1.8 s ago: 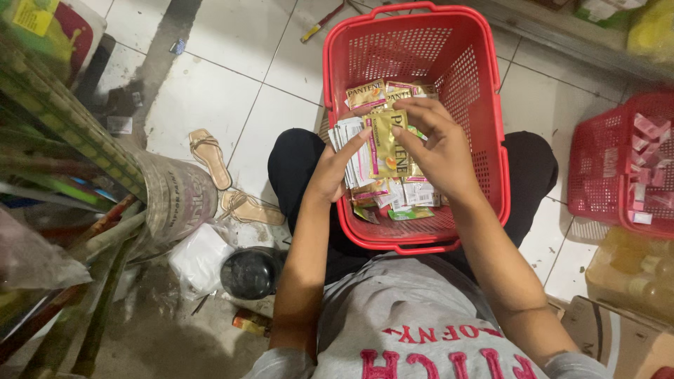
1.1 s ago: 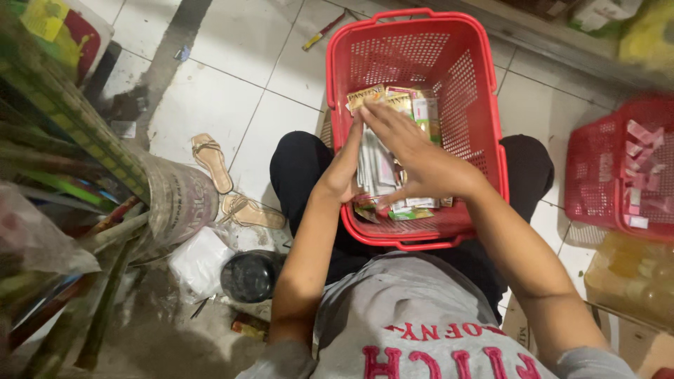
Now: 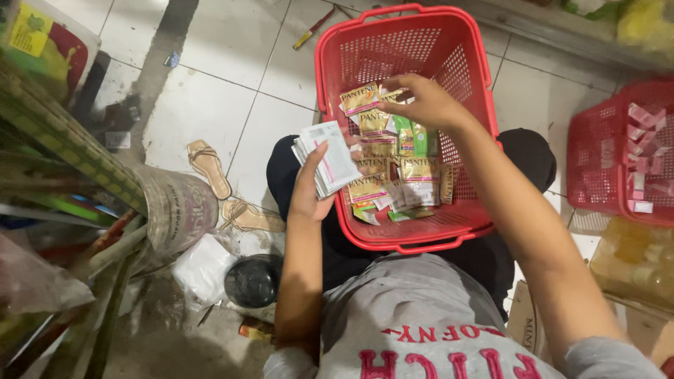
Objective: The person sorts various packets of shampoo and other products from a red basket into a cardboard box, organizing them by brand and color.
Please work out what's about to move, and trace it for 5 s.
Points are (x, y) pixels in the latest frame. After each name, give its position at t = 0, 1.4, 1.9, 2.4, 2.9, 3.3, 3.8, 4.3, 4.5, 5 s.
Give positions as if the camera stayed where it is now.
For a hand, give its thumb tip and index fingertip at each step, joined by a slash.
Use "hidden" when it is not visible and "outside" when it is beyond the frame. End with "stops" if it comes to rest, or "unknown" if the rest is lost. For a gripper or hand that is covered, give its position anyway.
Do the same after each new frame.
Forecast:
gold Pantene sachets with pink stripe: (361, 100) (368, 105) (373, 124) hidden hidden hidden hidden hidden hidden hidden
left hand: (321, 148)/(340, 133) (309, 135)/(340, 129) (333, 145)/(340, 130) (342, 159)/(340, 135) (338, 154)/(339, 128) stops
right hand: (381, 108)/(383, 75) (378, 108)/(376, 89) (378, 125)/(375, 106) (386, 108)/(367, 120) (371, 178)/(368, 158) (385, 143)/(390, 124) (376, 154)/(364, 148) (364, 155)/(375, 145) (365, 134)/(365, 134) (356, 136)/(356, 131)

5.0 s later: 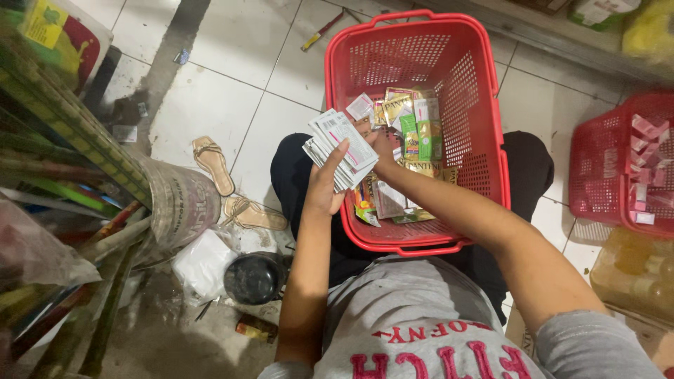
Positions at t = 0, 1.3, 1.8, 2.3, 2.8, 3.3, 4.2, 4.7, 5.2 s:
red plastic basket: (415, 133) (415, 133) (415, 133) (415, 133) (415, 133) (415, 133) (424, 133) (561, 156) (493, 175)
thick stack of white-backed gold sachets: (341, 149) (377, 170) (381, 173) (318, 156) (323, 159) (321, 159) (328, 162) (471, 127) (465, 156)
pink and white Pantene sachet: hidden hidden hidden hidden hidden (355, 118) (489, 160) (625, 185) (524, 208)
left hand: (346, 145)/(351, 123) (371, 151)/(385, 142) (388, 162)/(393, 148) (315, 147)/(324, 128) (320, 148)/(329, 134) (314, 149)/(324, 131) (326, 147)/(345, 139) (485, 121)/(483, 114) (484, 151)/(480, 151)
right hand: (364, 136)/(365, 131) (386, 217)/(375, 107) (388, 221)/(384, 109) (447, 144)/(473, 95) (365, 124)/(369, 105) (357, 120)/(359, 114) (501, 158)/(501, 150) (645, 192)/(650, 188) (534, 209)/(536, 208)

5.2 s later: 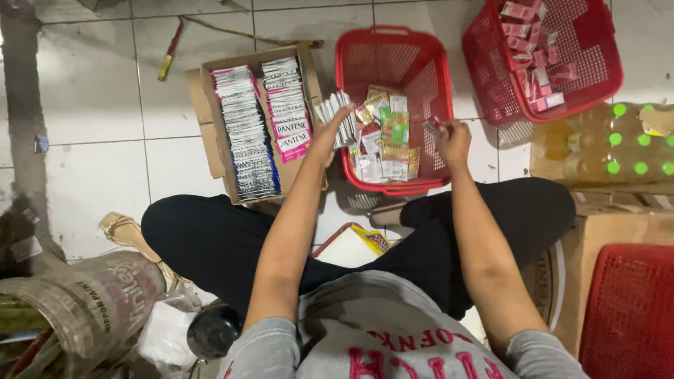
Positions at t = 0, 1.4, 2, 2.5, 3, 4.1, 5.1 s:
red plastic basket: (394, 109) (356, 114) stops
thick stack of white-backed gold sachets: (337, 120) (232, 177) (233, 176) (234, 175) (235, 174) (243, 175) (274, 169)
pink and white Pantene sachet: (435, 128) (284, 151) (283, 151) hidden hidden (285, 130) (285, 130)
left hand: (349, 108)/(351, 106) (227, 165)/(236, 153) (228, 164)/(237, 152) (230, 164)/(239, 151) (231, 163)/(241, 152) (217, 166)/(242, 153) (220, 165)/(239, 155)
right hand: (444, 125)/(445, 123) (296, 153)/(299, 133) (294, 144)/(288, 132) (283, 139)/(275, 115) (289, 139)/(269, 117) (240, 184)/(245, 153) (304, 178)/(285, 142)

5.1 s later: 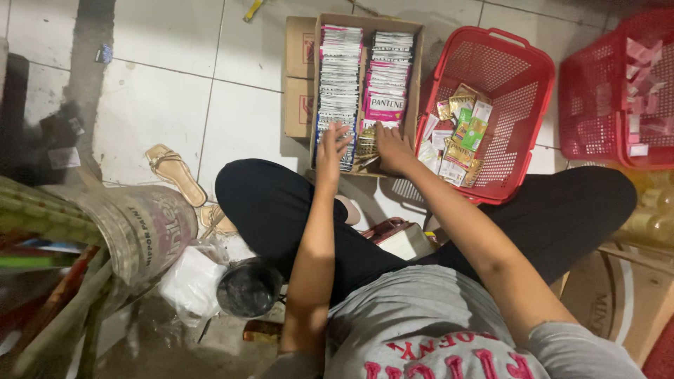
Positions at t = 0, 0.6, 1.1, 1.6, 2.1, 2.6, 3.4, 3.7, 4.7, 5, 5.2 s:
thick stack of white-backed gold sachets: (366, 144) (363, 139) (368, 120) (372, 119) (373, 117) (372, 118) (376, 117) (376, 115) (401, 121) stops
left hand: (328, 127)/(340, 121) (335, 125)/(350, 120) (351, 99)/(357, 96) (358, 86)/(357, 84) (357, 82)/(362, 79) (360, 108)/(361, 83) (370, 144)/(369, 103) (364, 132)/(367, 98) (387, 139)/(389, 97) (397, 136)/(399, 96) (412, 158)/(413, 119)
right hand: (386, 161)/(378, 120) (381, 151)/(380, 123) (380, 121)/(386, 103) (385, 126)/(385, 97) (385, 125)/(383, 96) (385, 127)/(382, 98) (386, 129)/(384, 98) (386, 130)/(388, 100) (428, 154)/(450, 130) (448, 171)/(468, 144) (453, 179)/(453, 164)

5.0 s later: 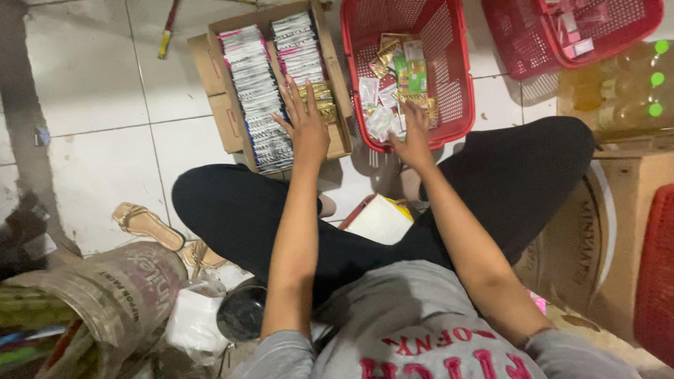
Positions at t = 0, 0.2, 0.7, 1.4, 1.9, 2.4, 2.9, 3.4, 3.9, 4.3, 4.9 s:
red plastic basket: (406, 63) (403, 59) (426, 37) (291, 64) (272, 98) (284, 83) stops
gold Pantene sachet with purple stripe: hidden hidden hidden hidden hidden hidden hidden hidden (227, 64) (290, 82) (301, 87)
small bunch of green and gold sachets: hidden hidden hidden hidden hidden hidden hidden hidden hidden (265, 114) (239, 119)
left hand: (324, 120)/(307, 81) (343, 138)/(325, 100) (302, 137)/(283, 107) (210, 188)/(193, 155) (245, 167)/(222, 133) (236, 158)/(203, 117) (231, 163)/(201, 121) (230, 159)/(205, 125) (236, 153)/(204, 120) (262, 131)/(243, 100) (238, 133)/(231, 124)
right hand: (389, 137)/(398, 104) (404, 142)/(399, 127) (444, 119)/(428, 106) (378, 158)/(359, 154) (361, 190)/(322, 174) (271, 89)/(244, 62) (275, 100)/(239, 52) (272, 86)/(245, 67) (222, 75)/(209, 51) (281, 67)/(268, 50) (320, 68)/(313, 61)

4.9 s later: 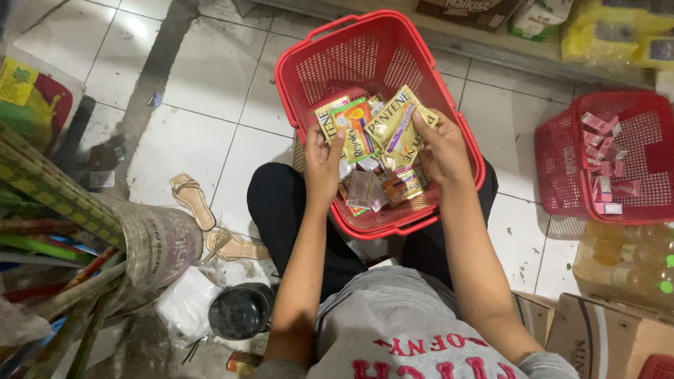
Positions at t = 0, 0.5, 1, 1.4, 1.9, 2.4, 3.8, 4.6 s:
gold Pantene sachet with purple stripe: (398, 124) (396, 141) (405, 125) (388, 128) (408, 123) (394, 123) hidden hidden
small bunch of green and gold sachets: (348, 124) (352, 127) (350, 124) (349, 129) (359, 137) hidden hidden hidden
left hand: (343, 133)/(339, 126) (357, 140)/(340, 122) (347, 135)/(329, 123) (352, 135)/(342, 120) (362, 135)/(360, 115) (349, 134)/(357, 119) (296, 125)/(305, 114) (307, 130)/(306, 109)
right hand: (418, 117)/(415, 111) (403, 126)/(398, 125) (410, 124)/(409, 115) (390, 131)/(396, 108) (410, 127)/(405, 114) (397, 124)/(402, 103) (359, 123)/(350, 108) (354, 110)/(357, 108)

